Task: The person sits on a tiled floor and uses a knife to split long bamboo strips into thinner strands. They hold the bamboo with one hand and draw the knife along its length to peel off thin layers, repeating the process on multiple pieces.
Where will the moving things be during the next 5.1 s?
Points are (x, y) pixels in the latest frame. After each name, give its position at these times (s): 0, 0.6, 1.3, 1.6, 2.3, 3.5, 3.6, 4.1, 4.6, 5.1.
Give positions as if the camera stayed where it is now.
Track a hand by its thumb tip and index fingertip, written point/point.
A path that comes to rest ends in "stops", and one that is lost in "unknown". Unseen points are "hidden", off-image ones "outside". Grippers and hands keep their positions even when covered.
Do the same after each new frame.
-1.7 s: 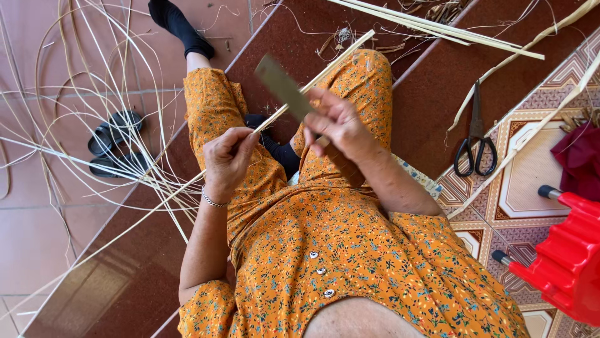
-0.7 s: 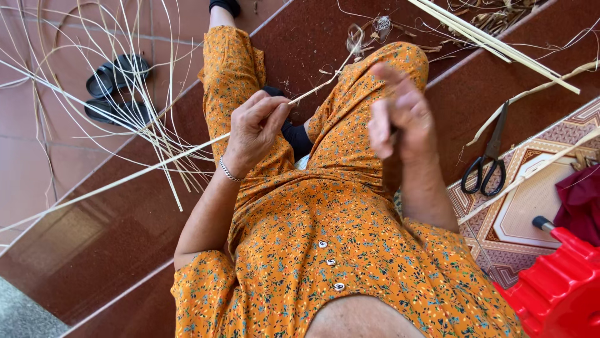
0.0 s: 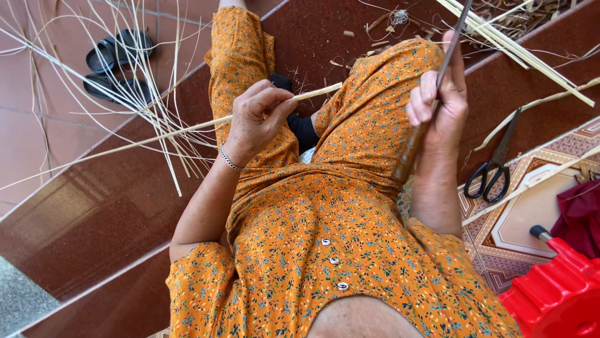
broad knife with wooden handle: (434, 94) (348, 113) (357, 102) (348, 104) (474, 75) (385, 105) (380, 108) (367, 115) (357, 112) (372, 113)
long pale bamboo strip: (202, 126) (203, 123) (220, 119) (225, 125) (218, 123) (216, 116) (216, 117) (216, 121) (214, 121) (195, 121)
left hand: (294, 100)/(292, 96) (302, 92)/(302, 84) (301, 96)/(300, 90) (305, 103)/(306, 99) (293, 102)/(293, 99) (308, 76)/(310, 63) (331, 93)/(329, 79) (338, 75)/(336, 78) (323, 86)/(319, 64) (308, 95)/(307, 92)
right hand: (442, 70)/(442, 35) (349, 114)/(347, 76) (355, 108)/(365, 60) (346, 111)/(359, 63) (470, 84)/(483, 32) (391, 111)/(387, 78) (385, 113)/(380, 80) (369, 120)/(364, 91) (363, 119)/(354, 86) (367, 123)/(381, 80)

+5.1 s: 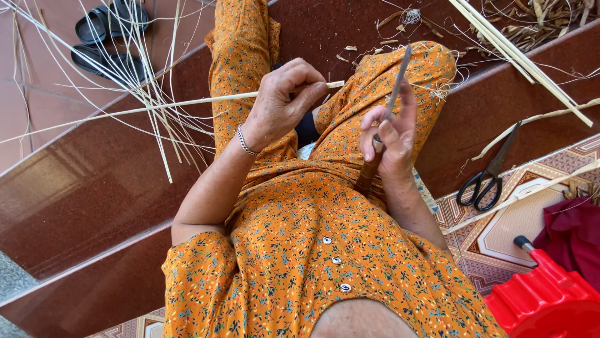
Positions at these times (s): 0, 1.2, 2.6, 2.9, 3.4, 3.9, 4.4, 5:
broad knife with wooden handle: (387, 113) (356, 121) (351, 118) (350, 119) (352, 120) (351, 122) (347, 123) (353, 118)
long pale bamboo strip: (202, 100) (191, 102) (191, 109) (191, 110) (186, 118) (184, 125) (186, 129) (186, 114)
left hand: (325, 87)/(324, 83) (330, 110)/(330, 99) (331, 111)/(325, 93) (338, 117)/(334, 109) (313, 113)/(305, 102) (322, 115)/(315, 113) (324, 116)/(313, 115) (319, 116)/(312, 112)
right hand: (382, 122)/(401, 79) (380, 117)/(335, 96) (372, 116)/(339, 99) (374, 113)/(332, 99) (376, 111)/(330, 98) (374, 115)/(327, 112) (369, 111)/(326, 109) (375, 111)/(330, 104)

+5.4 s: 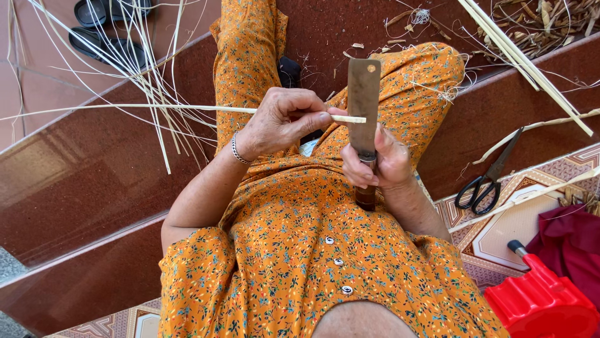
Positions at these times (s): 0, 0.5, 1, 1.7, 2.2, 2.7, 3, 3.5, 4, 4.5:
broad knife with wooden handle: (363, 131) (355, 128) (361, 122) (382, 121) (373, 130) (368, 126) (366, 123) (370, 120) (375, 106) (399, 97)
long pale bamboo strip: (197, 107) (196, 117) (207, 112) (219, 98) (216, 100) (215, 113) (216, 116) (225, 96) (229, 99) (204, 94)
left hand: (329, 117)/(334, 112) (333, 119)/(334, 116) (345, 113)/(340, 103) (344, 113)/(340, 108) (342, 115)/(337, 111) (345, 115)/(345, 110) (347, 118)/(345, 114) (377, 118)/(376, 85) (370, 109)/(366, 101) (285, 80)/(285, 80)
right hand: (386, 125)/(334, 111) (378, 123)/(335, 111) (385, 116)/(348, 107) (406, 118)/(350, 103) (399, 127)/(347, 107) (393, 123)/(346, 106) (388, 121)/(347, 107) (389, 111)/(357, 121) (391, 99)/(363, 107) (423, 80)/(382, 76)

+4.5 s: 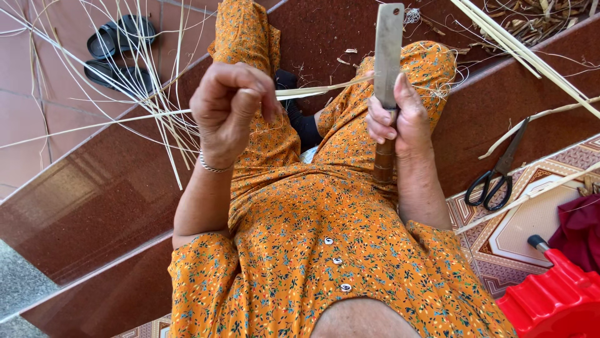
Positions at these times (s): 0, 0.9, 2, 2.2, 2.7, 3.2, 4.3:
broad knife with wooden handle: (385, 94) (419, 74) (373, 102) (372, 111) (363, 113) (374, 119) (355, 206)
long pale bamboo strip: (187, 111) (193, 91) (268, 93) (278, 103) (289, 108) (289, 110) (306, 196)
left hand: (263, 89)/(264, 90) (23, 115)/(49, 106) (342, 77)/(339, 74) (341, 92)/(337, 98) (345, 99)/(338, 107) (336, 104)/(329, 108) (304, 207)/(314, 187)
right hand: (407, 75)/(367, 75) (444, 56)/(407, 57) (395, 81)/(354, 69) (392, 92)/(345, 82) (385, 99)/(344, 91) (394, 102)/(343, 95) (378, 203)/(333, 201)

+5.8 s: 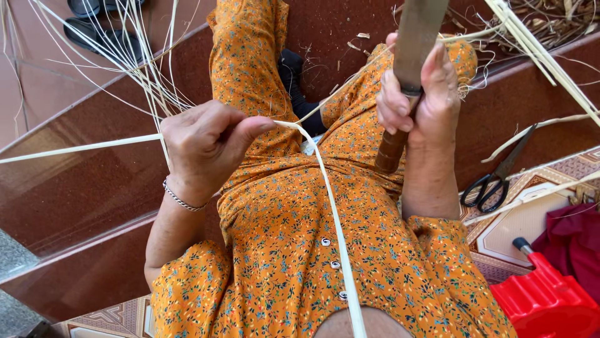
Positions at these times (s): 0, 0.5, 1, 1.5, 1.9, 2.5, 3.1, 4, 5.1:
broad knife with wooden handle: (410, 75) (333, 129) (321, 130) (352, 116) (373, 65) (350, 28) (328, 40) (309, 21) (316, 37)
long pale bamboo strip: (281, 124) (293, 122) (294, 128) (306, 109) (309, 83) (283, 64) (268, 45) (275, 19) (280, 20)
left hand: (267, 119)/(238, 125) (285, 119)/(254, 125) (285, 125)/(254, 130) (236, 107)/(225, 108) (229, 96)/(215, 103) (248, 71)/(233, 89) (261, 44)/(248, 60) (230, 35)/(233, 39) (271, 24)/(265, 28)
right hand: (455, 54)/(397, 45) (357, 128)/(300, 119) (346, 131)/(300, 125) (378, 122)/(331, 110) (396, 58)/(353, 48) outside (345, 12)/(301, 17) outside (330, 5)/(276, 11)

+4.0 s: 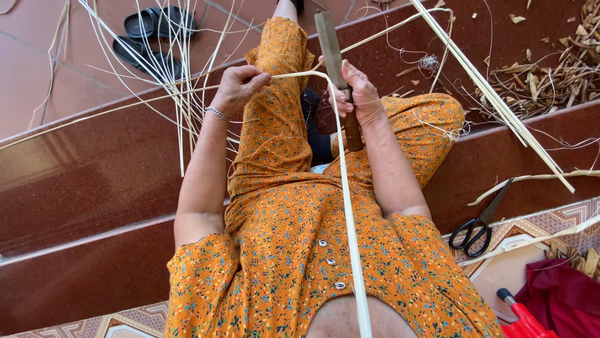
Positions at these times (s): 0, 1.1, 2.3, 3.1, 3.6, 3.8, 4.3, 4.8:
broad knife with wooden handle: (337, 80) (344, 90) (322, 267) (388, 101) (318, 128) (333, 118) (358, 82) (370, 65)
long pale bamboo strip: (309, 73) (318, 74) (311, 243) (298, 132) (304, 132) (317, 128) (307, 97) (295, 79)
left hand: (268, 78)/(269, 81) (310, 75)/(303, 77) (228, 185)/(222, 151) (279, 127)/(265, 122) (290, 130)/(277, 125) (261, 113)/(258, 113) (265, 91)/(261, 90) (279, 78)/(277, 78)
right hand: (345, 59)/(320, 58) (360, 71)/(318, 67) (371, 255)/(327, 236) (419, 92)/(376, 81) (339, 134)/(303, 123) (352, 120)/(315, 122) (375, 63)/(341, 67) (386, 43)/(349, 43)

